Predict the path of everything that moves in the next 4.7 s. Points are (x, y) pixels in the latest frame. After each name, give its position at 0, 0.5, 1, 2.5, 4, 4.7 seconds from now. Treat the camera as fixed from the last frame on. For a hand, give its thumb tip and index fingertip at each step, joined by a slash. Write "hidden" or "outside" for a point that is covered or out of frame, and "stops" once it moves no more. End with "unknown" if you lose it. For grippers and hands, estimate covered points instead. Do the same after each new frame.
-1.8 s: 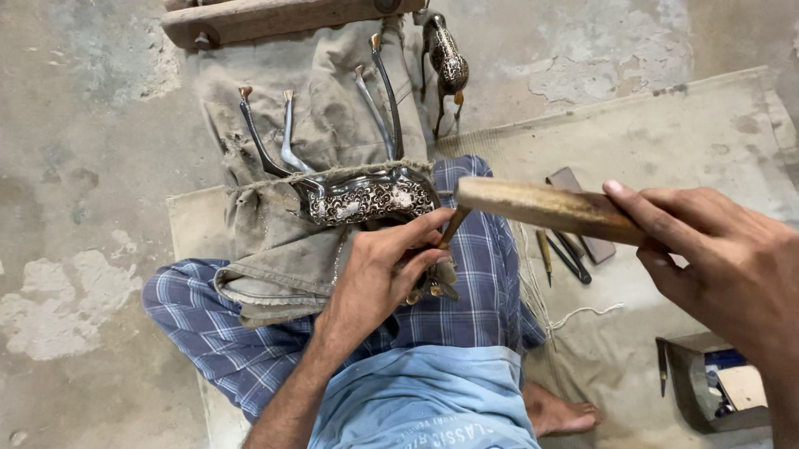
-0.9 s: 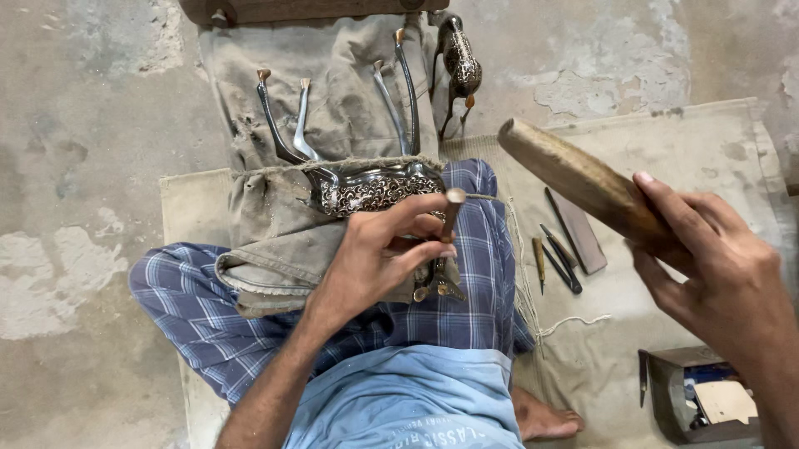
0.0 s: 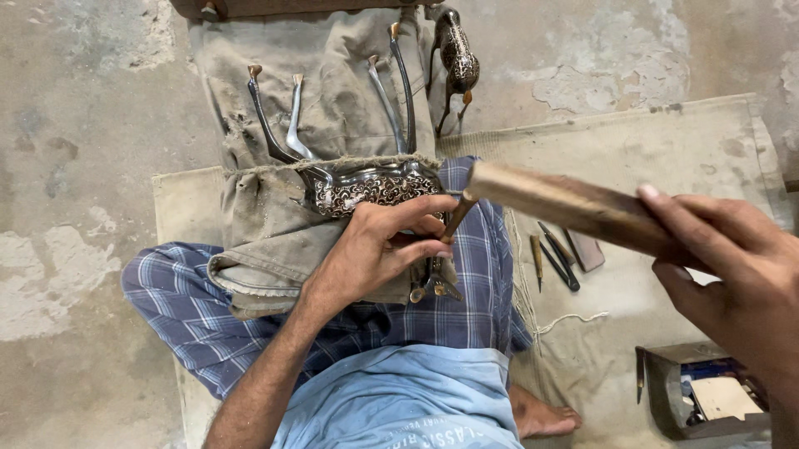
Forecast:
wooden striking stick: (605, 215) (610, 214) (615, 202) (606, 196) (610, 184) (604, 174)
metal engraving chisel: (454, 221) (455, 218) (454, 214) (450, 201) (445, 190) (438, 186)
left hand: (443, 251)/(457, 204) (445, 248)/(457, 197) (445, 245)/(452, 193) (445, 228)/(451, 177) (437, 215)/(440, 168) (435, 211)/(429, 163)
right hand: (658, 261)/(649, 187) (669, 252)/(655, 179) (671, 250)/(661, 171) (674, 249)/(659, 166) (675, 236)/(648, 156) (674, 229)/(652, 151)

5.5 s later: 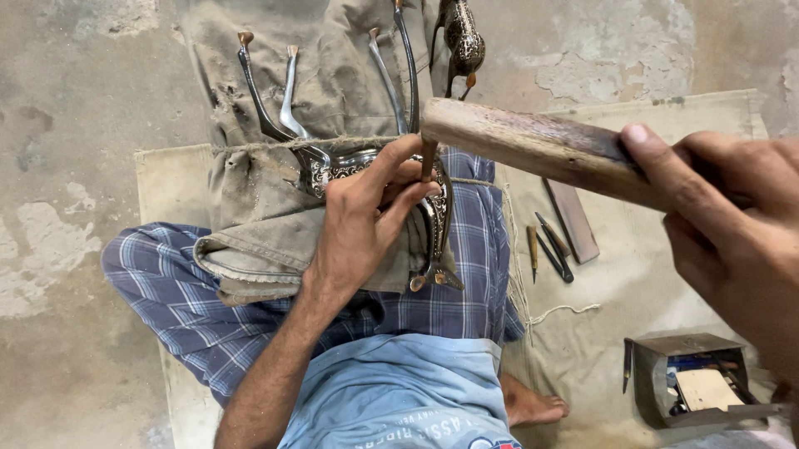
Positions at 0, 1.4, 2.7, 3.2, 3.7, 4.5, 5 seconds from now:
wooden striking stick: (593, 158) (588, 156) (583, 157) (581, 164) (580, 161) (603, 207) (596, 237)
metal engraving chisel: (428, 162) (417, 157) (417, 150) (424, 154) (436, 155) (431, 184) (435, 195)
left hand: (430, 188)/(424, 137) (418, 176)/(415, 125) (412, 173)/(421, 122) (409, 176)/(427, 129) (407, 178)/(422, 141) (403, 180)/(428, 152) (404, 197)/(427, 168)
right hand: (682, 210)/(636, 136) (671, 205)/(647, 128) (654, 203)/(631, 142) (638, 204)/(631, 148) (623, 188)/(623, 147) (631, 188)/(623, 167) (600, 205)/(618, 193)

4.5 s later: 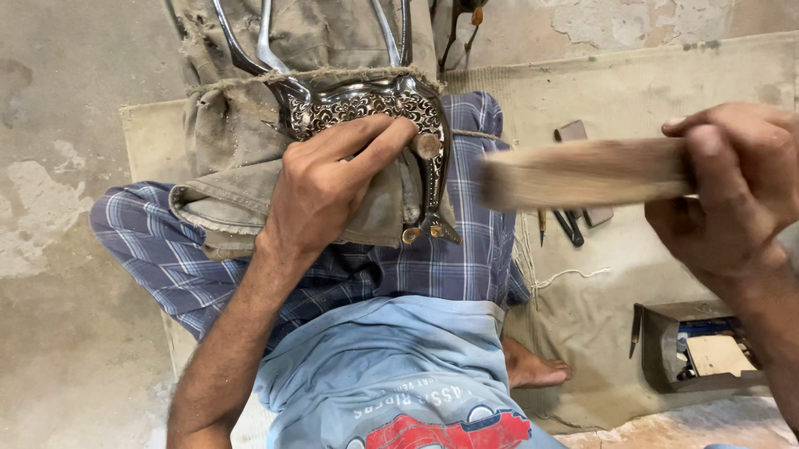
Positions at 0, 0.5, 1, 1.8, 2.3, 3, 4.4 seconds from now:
wooden striking stick: (624, 171) (613, 206) (600, 218) (585, 212) (627, 208) (572, 215) (575, 208)
metal engraving chisel: (424, 147) (430, 159) (480, 176) (491, 194) (488, 188) (483, 186) (475, 174)
left hand: (394, 144)/(419, 110) (396, 162)/(419, 128) (461, 210)/(487, 159) (460, 216)/(506, 176) (459, 210)/(498, 174) (457, 206)/(496, 170) (454, 202)/(485, 156)
right hand: (659, 149)/(649, 123) (620, 169)/(642, 153) (498, 233)/(526, 214) (568, 244)/(613, 200) (582, 238)/(631, 199) (570, 245)/(604, 197) (576, 245)/(613, 192)

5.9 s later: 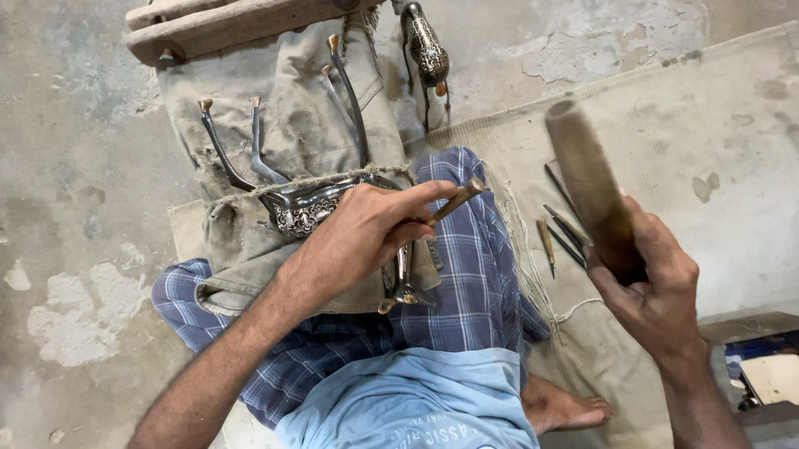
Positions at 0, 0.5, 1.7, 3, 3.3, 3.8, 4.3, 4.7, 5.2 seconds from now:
wooden striking stick: (597, 200) (578, 207) (569, 201) (588, 181) (587, 167) (591, 171) (585, 141) (583, 153) (572, 149)
metal engraving chisel: (449, 206) (446, 201) (437, 187) (433, 169) (430, 162) (428, 161) (423, 156) stops
left hand: (434, 233)/(455, 185) (430, 230)/(451, 183) (427, 216)/(442, 166) (426, 198)/(433, 152) (425, 193)/(429, 149) (425, 193)/(427, 146) (420, 193)/(420, 145) stops
right hand: (594, 258)/(607, 197) (588, 255)/(598, 193) (591, 237)/(595, 171) (601, 210)/(599, 148) (609, 204)/(605, 137) (608, 202)/(587, 133) (600, 192)/(581, 117) (603, 186)/(587, 117) (605, 192)/(592, 117)

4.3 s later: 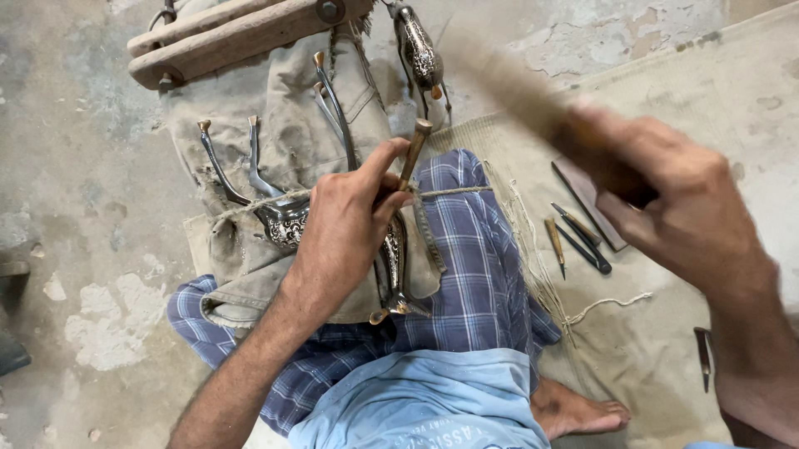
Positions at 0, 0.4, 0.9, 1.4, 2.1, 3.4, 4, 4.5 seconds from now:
wooden striking stick: (581, 137) (578, 150) (567, 146) (566, 157) (573, 172) (569, 157) (585, 188) (595, 185)
metal engraving chisel: (411, 158) (414, 165) (409, 164) (411, 169) (413, 174) (417, 183) stops
left hand: (409, 195)/(407, 147) (410, 193)/(409, 143) (408, 195)/(407, 145) (407, 195)/(407, 144) (409, 201)/(408, 149) (408, 214)/(419, 163) (407, 215)/(427, 171) (406, 219)/(427, 172)
right hand: (598, 190)/(574, 113) (602, 184)/(581, 112) (604, 190)/(585, 113) (600, 197)/(582, 121) (605, 202)/(589, 137) (603, 216)/(589, 144) (596, 231)/(604, 159) (588, 240)/(605, 169)

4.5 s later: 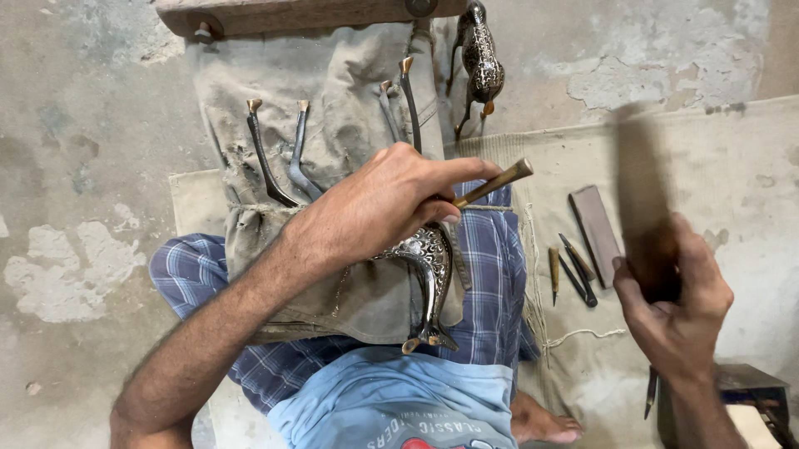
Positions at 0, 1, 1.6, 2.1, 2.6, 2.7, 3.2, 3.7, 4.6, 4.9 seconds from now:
wooden striking stick: (647, 222) (650, 215) (660, 212) (659, 217) (659, 213) (738, 211) (632, 212) (714, 188) (597, 159) (601, 56)
metal engraving chisel: (481, 191) (480, 189) (475, 189) (472, 185) (471, 182) (472, 179) (473, 182) (484, 170) (408, 143) (408, 138)
left hand: (463, 222)/(496, 174) (453, 207)/(497, 169) (449, 211)/(491, 170) (443, 206)/(483, 167) (443, 207)/(479, 162) (445, 203)/(478, 159) (449, 206)/(487, 164) (461, 202)/(487, 150) (425, 173)/(398, 118) (421, 171)/(392, 115)
right hand: (620, 271)/(666, 211) (641, 263)/(682, 211) (665, 252)/(699, 205) (695, 247)/(722, 199) (700, 245)/(729, 194) (685, 245)/(720, 208) (667, 250)/(660, 197) (658, 238)/(716, 187) (569, 223)/(584, 191) (625, 132)/(614, 12)

